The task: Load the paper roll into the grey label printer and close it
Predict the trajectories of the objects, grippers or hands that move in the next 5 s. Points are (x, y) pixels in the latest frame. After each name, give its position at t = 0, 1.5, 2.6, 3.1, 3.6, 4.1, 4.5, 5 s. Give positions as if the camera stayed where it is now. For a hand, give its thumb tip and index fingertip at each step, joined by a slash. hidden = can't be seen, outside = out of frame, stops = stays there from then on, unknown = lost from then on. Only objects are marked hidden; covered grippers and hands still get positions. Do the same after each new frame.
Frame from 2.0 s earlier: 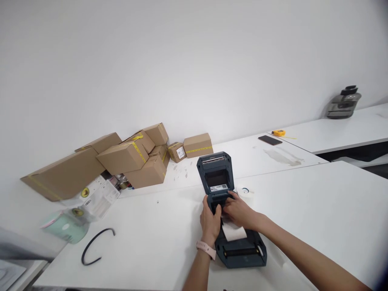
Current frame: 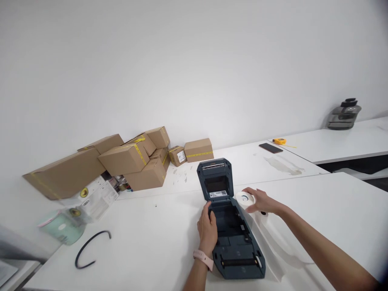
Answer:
grey label printer: (232, 226) (229, 223) (231, 230) (233, 235) stops
large white paper roll: (246, 201) (227, 222) hidden hidden hidden hidden hidden hidden
left hand: (211, 212)/(211, 203) (218, 218)/(215, 209) unknown
right hand: (249, 209)/(243, 195) (220, 185)/(218, 187) (251, 246)/(237, 235) (251, 248)/(255, 228) (251, 249)/(251, 232) (252, 253)/(254, 233) (264, 262)/(246, 243) (262, 260)/(246, 244)

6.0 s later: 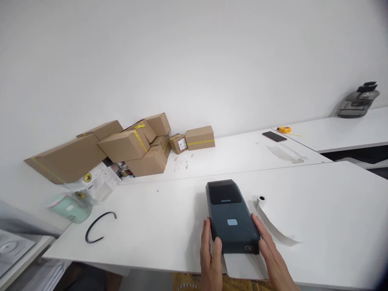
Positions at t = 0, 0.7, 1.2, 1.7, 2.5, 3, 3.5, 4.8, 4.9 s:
grey label printer: (231, 217) (231, 210) (228, 207) stops
large white paper roll: hidden (226, 207) (226, 207) (226, 205) (226, 207) (257, 193) (256, 188) (244, 190) (244, 190)
small white paper roll: (261, 201) (261, 201) (261, 201) (261, 201) (261, 201) (261, 201) (261, 201) (235, 205) (233, 205)
left hand: (214, 235)/(207, 221) (197, 203)/(196, 191) (213, 198)/(211, 190) (211, 198)/(204, 187) (210, 198)/(205, 175) (211, 198)/(204, 177) (212, 197)/(206, 181) (212, 199)/(213, 196) (212, 199)/(213, 196)
right hand: (259, 240)/(256, 219) (249, 206)/(246, 182) (222, 149)/(227, 139) (226, 212)/(215, 197) (227, 216)/(214, 196) (260, 196)/(244, 170) (259, 191)/(251, 175) unknown

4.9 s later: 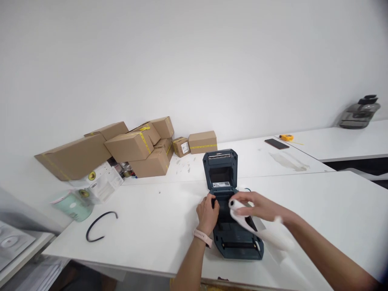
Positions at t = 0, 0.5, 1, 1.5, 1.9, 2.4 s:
small white paper roll: (237, 208) (233, 220) (232, 217) stops
left hand: (215, 202)/(216, 199) (219, 203)/(219, 197) (219, 211)/(217, 197) (244, 260)/(252, 262) (242, 266)/(250, 271) (238, 269)/(250, 272)
right hand: (236, 210)/(232, 205) (227, 214)/(229, 218) (228, 215)/(229, 218) (237, 187)/(233, 188) (230, 151)/(228, 142) (247, 192)/(237, 182)

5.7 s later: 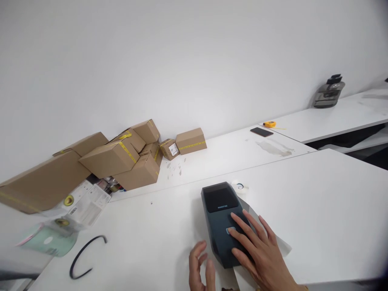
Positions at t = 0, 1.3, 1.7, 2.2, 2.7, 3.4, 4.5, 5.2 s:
grey label printer: (229, 224) (227, 215) (227, 215) (227, 216) (227, 215) (227, 215) (228, 215) (225, 213)
large white paper roll: (241, 189) (241, 189) (241, 189) (241, 189) (241, 189) (241, 189) (247, 188) (224, 214)
small white paper roll: (225, 218) (225, 218) (225, 218) (226, 218) (228, 218) (268, 203) stops
left hand: (206, 254)/(205, 245) (215, 202)/(202, 192) (213, 202)/(202, 192) (210, 202)/(199, 191) (208, 203)/(198, 190) (208, 203)/(201, 191) (207, 204)/(203, 192) (207, 204)/(211, 202)
right hand: (233, 245)/(228, 231) (219, 165)/(224, 149) (223, 186)/(218, 184) (224, 215)/(223, 216) (228, 217)/(219, 211) (268, 205)/(261, 198) (248, 195)/(237, 179) (233, 225)/(216, 206)

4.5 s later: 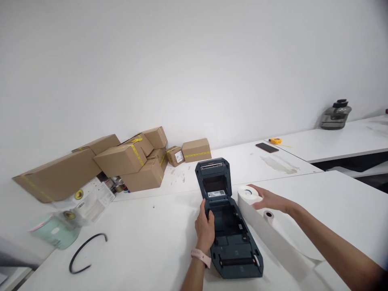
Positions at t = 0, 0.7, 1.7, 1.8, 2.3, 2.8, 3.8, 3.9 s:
grey label printer: (229, 225) (226, 222) (227, 223) (227, 223) (227, 225) (229, 227) (230, 234) (230, 233)
large white paper roll: (249, 199) (225, 220) (224, 225) (224, 224) (224, 225) (224, 224) hidden hidden
left hand: (209, 211)/(206, 200) (209, 211)/(213, 210) (217, 217)/(214, 210) stops
right hand: (250, 206)/(239, 190) (233, 233)/(218, 214) (224, 238)/(213, 214) (224, 238)/(213, 214) (224, 159)/(221, 150) (236, 200)/(226, 193) (248, 245)/(250, 227) (249, 246)/(252, 228)

